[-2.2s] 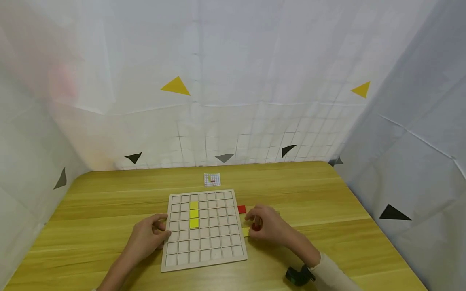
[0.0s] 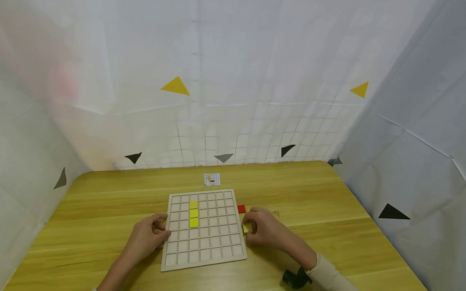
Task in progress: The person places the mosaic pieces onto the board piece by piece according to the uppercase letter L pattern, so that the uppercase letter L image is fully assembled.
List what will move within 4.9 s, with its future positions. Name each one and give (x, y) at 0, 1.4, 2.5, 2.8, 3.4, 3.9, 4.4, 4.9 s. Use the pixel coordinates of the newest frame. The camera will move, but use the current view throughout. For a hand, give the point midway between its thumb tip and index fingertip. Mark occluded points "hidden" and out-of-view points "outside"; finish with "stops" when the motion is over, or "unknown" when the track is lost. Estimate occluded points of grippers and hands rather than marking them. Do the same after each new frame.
yellow square tile: (248, 229) (233, 226) (213, 227) (208, 227) (198, 229) (194, 230) stops
right hand: (251, 231) (235, 227) (215, 230) (210, 230) (199, 233) (197, 233) stops

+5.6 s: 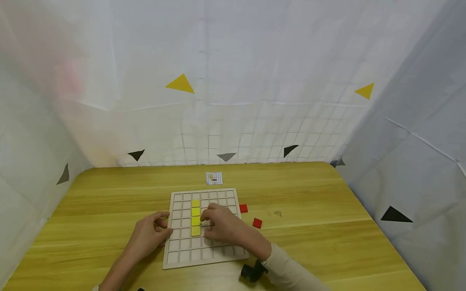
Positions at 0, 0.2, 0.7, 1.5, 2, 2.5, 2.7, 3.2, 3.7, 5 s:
red square tile: (243, 208) (243, 208) (243, 208) (243, 208) (244, 208) (244, 207) (244, 208) (244, 207) (243, 208) (227, 213)
right hand: (208, 227) (214, 223) (229, 217) (245, 212) (249, 210) (246, 209) (245, 210) (246, 211) (246, 210) (229, 216)

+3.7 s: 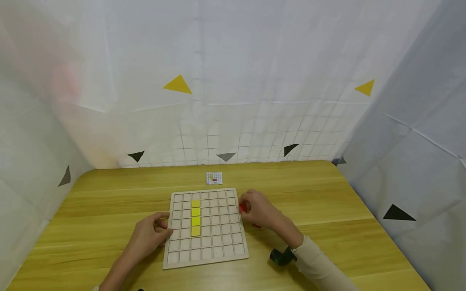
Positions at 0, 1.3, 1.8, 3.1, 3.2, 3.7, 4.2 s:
red square tile: (242, 208) (226, 213) (221, 215) (207, 228) stops
right hand: (246, 210) (228, 216) (223, 218) (209, 231) stops

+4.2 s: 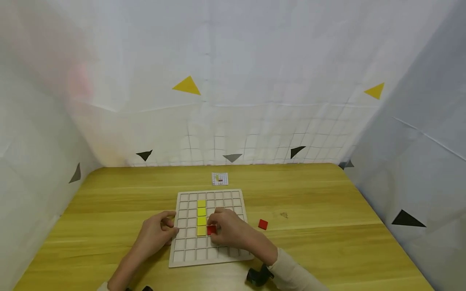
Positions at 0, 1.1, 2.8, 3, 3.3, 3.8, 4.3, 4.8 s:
red square tile: (263, 225) hidden (262, 224) (263, 224) (262, 225) (261, 224) (257, 223) (248, 224)
right hand: (215, 231) (241, 224) (267, 227) (267, 227) (267, 226) (265, 226) (261, 224) (252, 225)

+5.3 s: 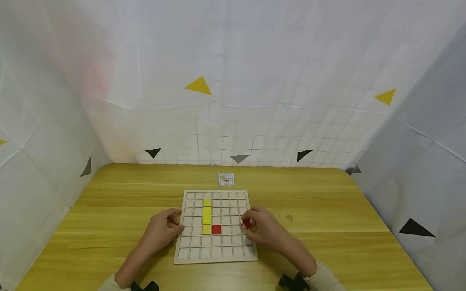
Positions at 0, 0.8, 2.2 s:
red square tile: (247, 224) (234, 226) (227, 229)
right hand: (249, 227) (236, 228) (230, 232)

